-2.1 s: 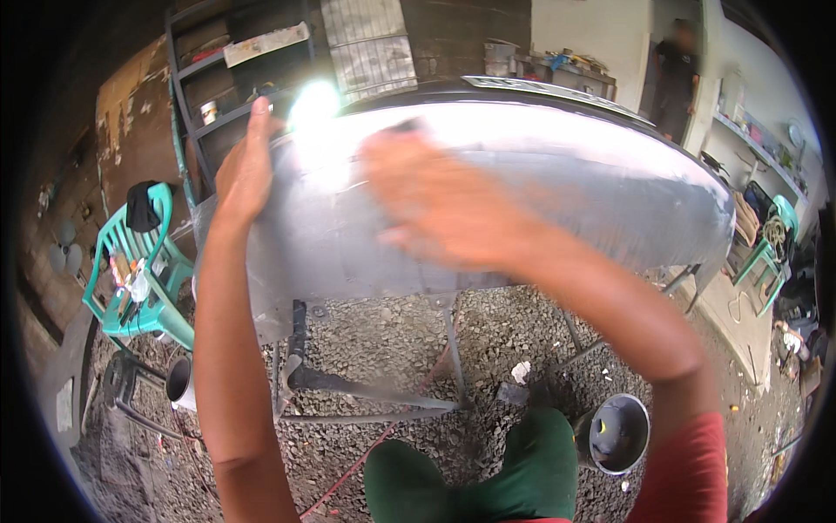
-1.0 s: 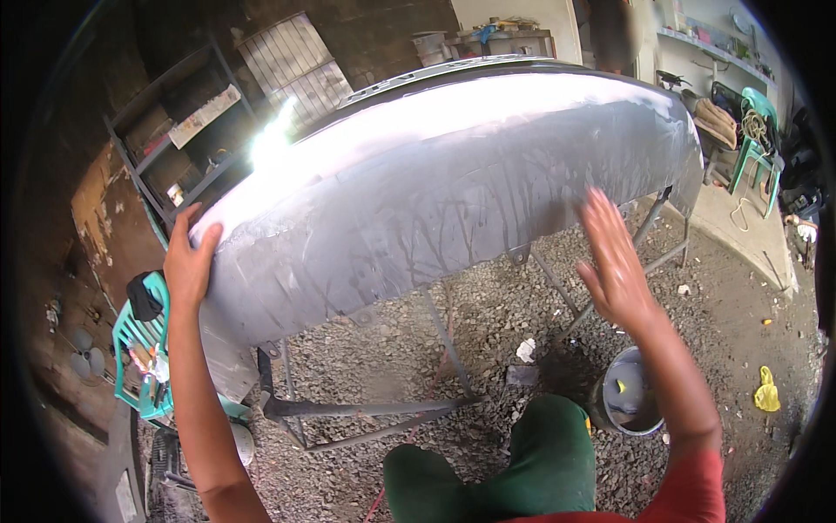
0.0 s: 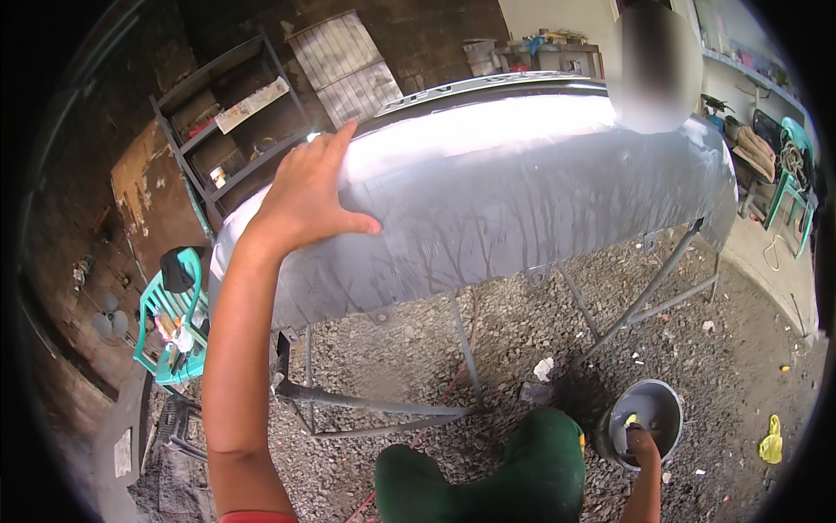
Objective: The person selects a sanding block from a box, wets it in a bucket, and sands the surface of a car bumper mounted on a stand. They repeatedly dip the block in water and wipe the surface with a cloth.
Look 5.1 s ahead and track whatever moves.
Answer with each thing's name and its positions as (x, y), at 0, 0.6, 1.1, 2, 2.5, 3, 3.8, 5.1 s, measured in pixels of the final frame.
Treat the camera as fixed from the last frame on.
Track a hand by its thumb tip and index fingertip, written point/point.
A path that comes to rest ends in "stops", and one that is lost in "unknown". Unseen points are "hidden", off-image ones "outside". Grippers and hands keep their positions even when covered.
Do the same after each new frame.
dark sanding block: (635, 430) (417, 135) (322, 178) (325, 186) (395, 157) (431, 125) (330, 171) (458, 118)
left hand: (374, 223)/(352, 130) (306, 176)/(293, 157) (249, 183)/(258, 185) (250, 182)/(262, 188) (244, 184)/(252, 186) stops
right hand: (628, 434)/(624, 431) (452, 210)/(411, 153) (338, 257)/(312, 197) (343, 264)/(319, 198) (389, 249)/(368, 186) (419, 208)/(398, 141) (314, 199)/(316, 127) (440, 146)/(474, 84)

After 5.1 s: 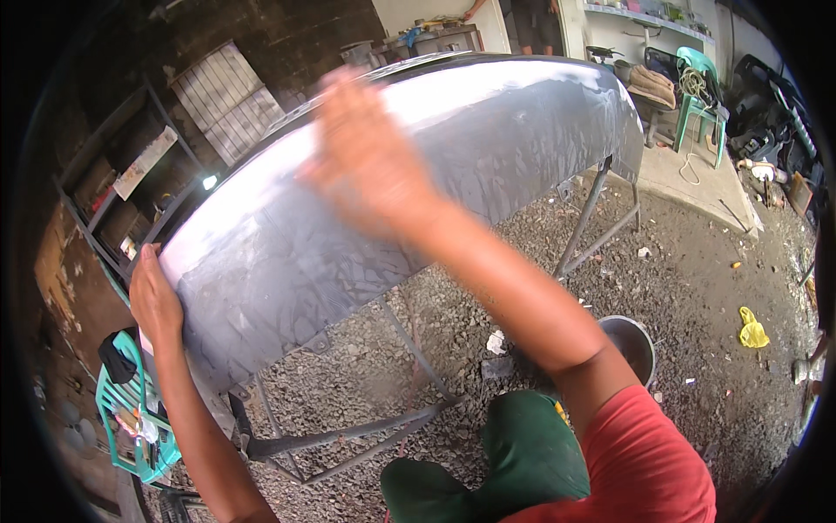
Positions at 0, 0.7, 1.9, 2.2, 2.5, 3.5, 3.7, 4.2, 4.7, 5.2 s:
dark sanding block: (337, 118) (430, 78) (418, 75) (349, 122) (517, 72) (370, 119) (241, 232) (575, 204) (606, 373) (607, 370)
left hand: (143, 249)/(155, 251) (139, 252)/(150, 253) (134, 259)/(143, 257) (138, 256)/(149, 256) (143, 252)/(152, 252) (144, 254)/(152, 254) (145, 256)/(156, 254) (154, 261)/(148, 244) (465, 101)/(437, 46) (622, 252)/(607, 226)
right hand: (324, 153)/(348, 79) (385, 116)/(412, 52) (393, 114)/(415, 50) (345, 142)/(364, 73) (463, 84)/(494, 44) (365, 167)/(361, 98) (247, 260)/(224, 193) (572, 234)/(582, 195) (610, 368)/(619, 358) (602, 378)/(608, 362)

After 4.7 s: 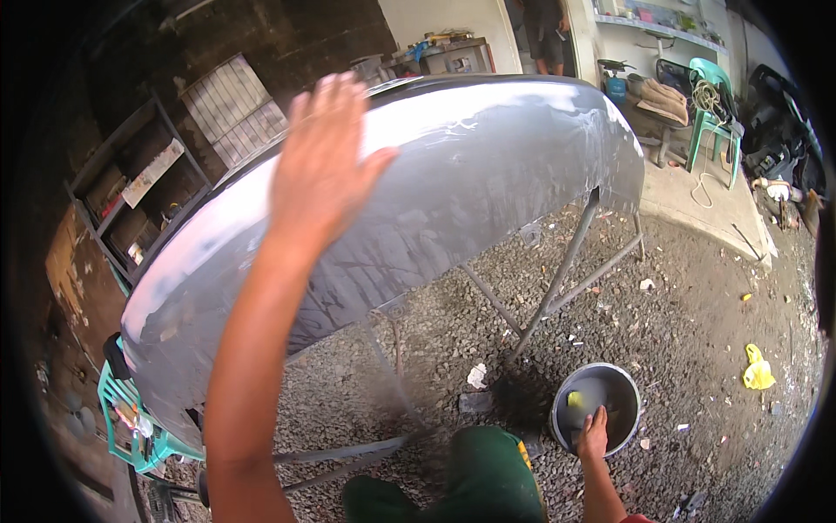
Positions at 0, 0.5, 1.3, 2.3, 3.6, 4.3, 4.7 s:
dark sanding block: (589, 418) (594, 413) (564, 391) (591, 386) (337, 147) (315, 131) (332, 150)
left hand: (393, 146)/(361, 86) (606, 301)/(593, 269) (549, 375)/(566, 376) (478, 383)/(476, 389) (194, 200)/(201, 203) stops
right hand: (593, 414)/(606, 403) (587, 421)/(597, 404) (571, 398)/(569, 388) (582, 386)/(582, 366) (316, 181)/(350, 115) (294, 167)/(325, 98) (315, 189)/(337, 118)

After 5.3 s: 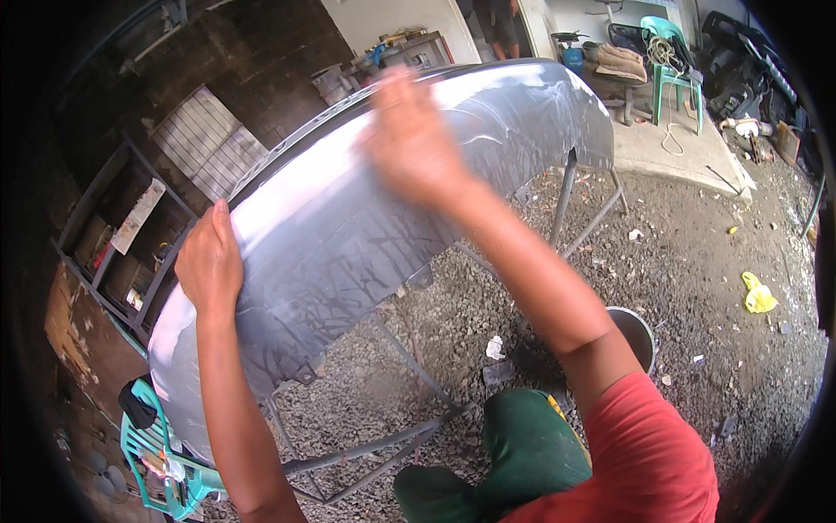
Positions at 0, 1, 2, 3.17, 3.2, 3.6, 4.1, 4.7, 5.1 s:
dark sanding block: (392, 107) (334, 125) (452, 80) (408, 101) (432, 89) (370, 112) (423, 95) (459, 91) (605, 345)
left hand: (216, 209)/(214, 217) (205, 215)/(206, 224) (207, 212)/(205, 222) (199, 217)/(196, 226) (201, 215)/(199, 224) (199, 217)/(199, 227) (202, 213)/(201, 225) (208, 217)/(203, 219) (287, 202)/(256, 153)
right hand: (359, 142)/(380, 86) (333, 173)/(324, 109) (412, 106)/(430, 56) (393, 129)/(395, 78) (395, 126)/(400, 75) (346, 161)/(343, 99) (385, 129)/(392, 75) (449, 127)/(462, 78) (595, 343)/(609, 323)

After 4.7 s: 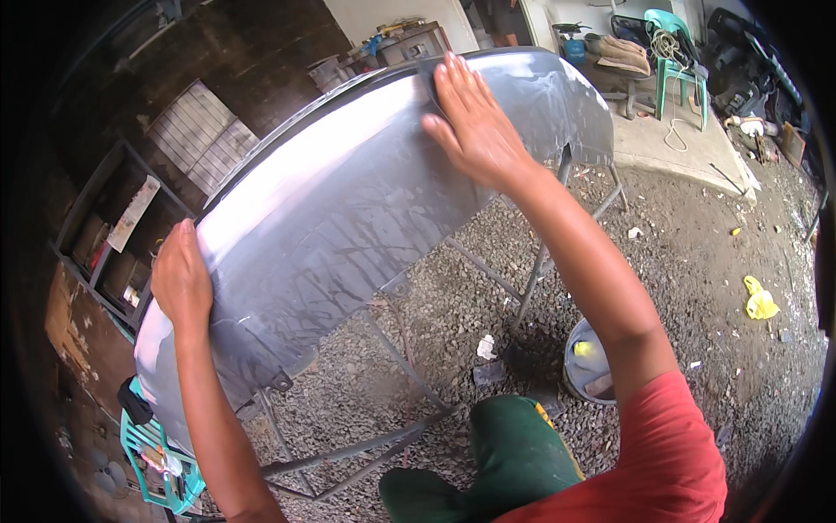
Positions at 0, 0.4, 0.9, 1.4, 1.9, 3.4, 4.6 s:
dark sanding block: (438, 86) (598, 353) (600, 383) (602, 381) (612, 364) (579, 355) (441, 392)
left hand: (183, 227)/(182, 226) (257, 210)/(225, 162) (460, 110)/(427, 57) (594, 280)/(584, 262) (570, 348)/(580, 350) (579, 345)/(586, 353) (185, 323)/(180, 305)
right hand: (426, 126)/(443, 71) (588, 350)/(604, 330) (598, 378)/(612, 365) (594, 385)/(607, 364) (606, 357)/(600, 353) (567, 352)/(561, 359) (451, 389)/(455, 370)

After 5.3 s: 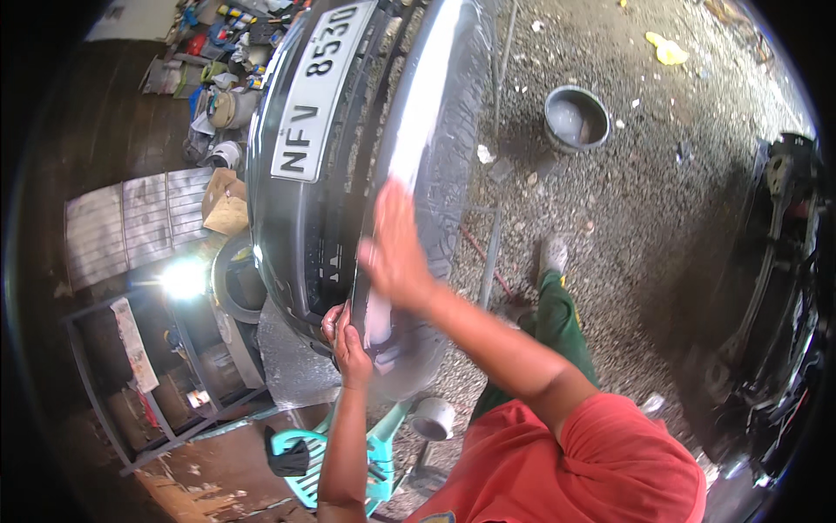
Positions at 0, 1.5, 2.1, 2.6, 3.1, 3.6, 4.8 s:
dark sanding block: (384, 220) (360, 212) (415, 61) (388, 94) (372, 164) (369, 200) (408, 92)
right hand: (360, 249)/(384, 195) (351, 252)/(342, 188) (371, 113)/(386, 55) (367, 140)/(379, 78) (373, 200)/(363, 131) (374, 238)/(349, 174) (366, 138)/(395, 82)

